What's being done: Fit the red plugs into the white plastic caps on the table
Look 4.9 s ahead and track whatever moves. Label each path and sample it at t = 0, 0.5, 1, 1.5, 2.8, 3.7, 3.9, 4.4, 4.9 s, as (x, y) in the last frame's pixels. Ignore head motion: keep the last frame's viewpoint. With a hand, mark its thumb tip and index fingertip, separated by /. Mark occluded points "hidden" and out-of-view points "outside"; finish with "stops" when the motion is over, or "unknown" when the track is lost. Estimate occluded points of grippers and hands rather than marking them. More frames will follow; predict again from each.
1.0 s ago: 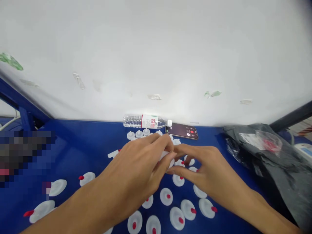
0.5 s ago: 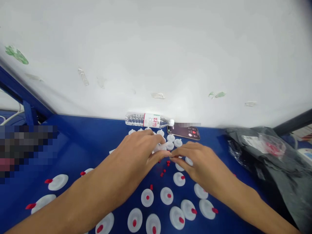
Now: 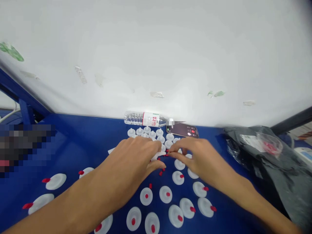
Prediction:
white plastic cap: (159, 152) (163, 145) (180, 155) (203, 137) hidden hidden hidden hidden hidden
white plastic cap: hidden hidden hidden hidden (167, 158) (153, 145) (159, 148) (167, 155) (165, 160)
left hand: (163, 163)/(159, 154) (178, 154)/(170, 149) (186, 165)/(186, 132) (128, 155)/(135, 158) (164, 163)/(169, 153) (141, 150)/(153, 142) (148, 151)/(157, 145) (152, 154)/(159, 161) (138, 147)/(156, 140)
right hand: (171, 153)/(169, 157) (176, 145)/(174, 142) (183, 151)/(179, 155) (202, 139)/(200, 140) (177, 156)/(175, 158) (171, 148)/(170, 151) (170, 151)/(170, 149) (170, 168)/(168, 159) (167, 164)/(163, 169)

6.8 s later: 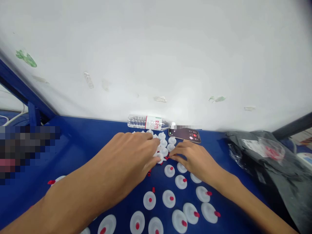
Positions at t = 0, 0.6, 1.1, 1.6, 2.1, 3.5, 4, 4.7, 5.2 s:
white plastic cap: hidden hidden (163, 156) (176, 149) (184, 151) hidden hidden (183, 153) (183, 153)
small red plug: hidden hidden (173, 153) (185, 144) hidden hidden hidden (186, 150) (186, 150)
small red plug: hidden hidden hidden hidden hidden hidden (152, 190) (152, 190) (174, 147)
left hand: (155, 157)/(155, 149) (154, 160)/(157, 150) (162, 159)/(167, 135) (157, 156)/(166, 144) (140, 170)/(152, 169) (144, 163)/(149, 163) (159, 149)/(161, 141) (150, 153)/(153, 151) (161, 155)/(164, 149)
right hand: (172, 155)/(169, 157) (173, 152)/(171, 154) (170, 153)/(169, 154) (182, 147)/(180, 148) (180, 147)/(179, 145) (168, 163)/(164, 155) (171, 153)/(171, 150) (157, 185)/(158, 190) (173, 150)/(172, 146)

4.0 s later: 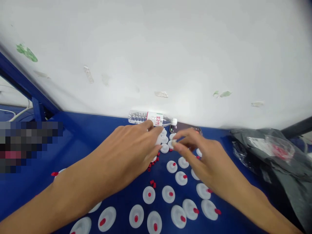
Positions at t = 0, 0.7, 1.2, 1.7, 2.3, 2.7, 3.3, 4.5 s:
white plastic cap: hidden hidden (160, 146) (174, 142) (179, 142) (192, 133) (190, 141) (189, 145)
small red plug: (154, 185) (154, 185) (174, 142) (191, 135) (198, 135) (204, 123) (191, 135) (193, 142)
left hand: (159, 144)/(162, 136) (149, 148)/(153, 146) (160, 151)/(164, 144) (183, 149)/(181, 138) (190, 151)/(188, 136) (180, 140)/(185, 132) (165, 150)/(164, 161) (149, 156)/(152, 157)
right hand: (171, 149)/(171, 146) (157, 180)/(158, 185) (173, 146)/(172, 142) (182, 144)/(190, 140) (185, 137)/(187, 138) (198, 126)/(198, 128) (190, 137)/(191, 140) (193, 136)/(192, 137)

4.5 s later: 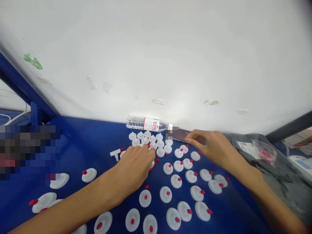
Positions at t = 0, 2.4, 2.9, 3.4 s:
white plastic cap: hidden (159, 147) (164, 132) (158, 139)
left hand: (146, 161)/(149, 161) (148, 140)/(162, 134) (151, 134)/(161, 129) (149, 136)/(161, 137)

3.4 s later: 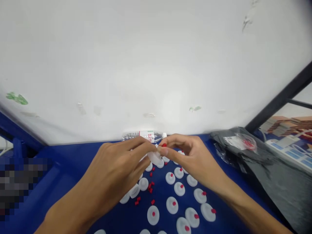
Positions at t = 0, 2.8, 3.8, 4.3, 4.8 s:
white plastic cap: (156, 157) (160, 187) stops
small red plug: (164, 146) (161, 184) stops
white plastic cap: hidden hidden (200, 147) (199, 155) (199, 155)
right hand: (158, 153)/(158, 152) (166, 152)/(162, 152) (200, 143)/(200, 145) (199, 143)/(199, 144) (190, 145)/(186, 147)

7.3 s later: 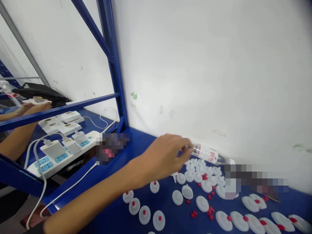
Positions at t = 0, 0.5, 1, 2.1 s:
white plastic cap: (175, 175) (177, 173) (179, 172) (170, 155)
left hand: (204, 152)/(204, 154) (177, 173)/(179, 168) (179, 172)/(180, 170) (174, 160)/(171, 151)

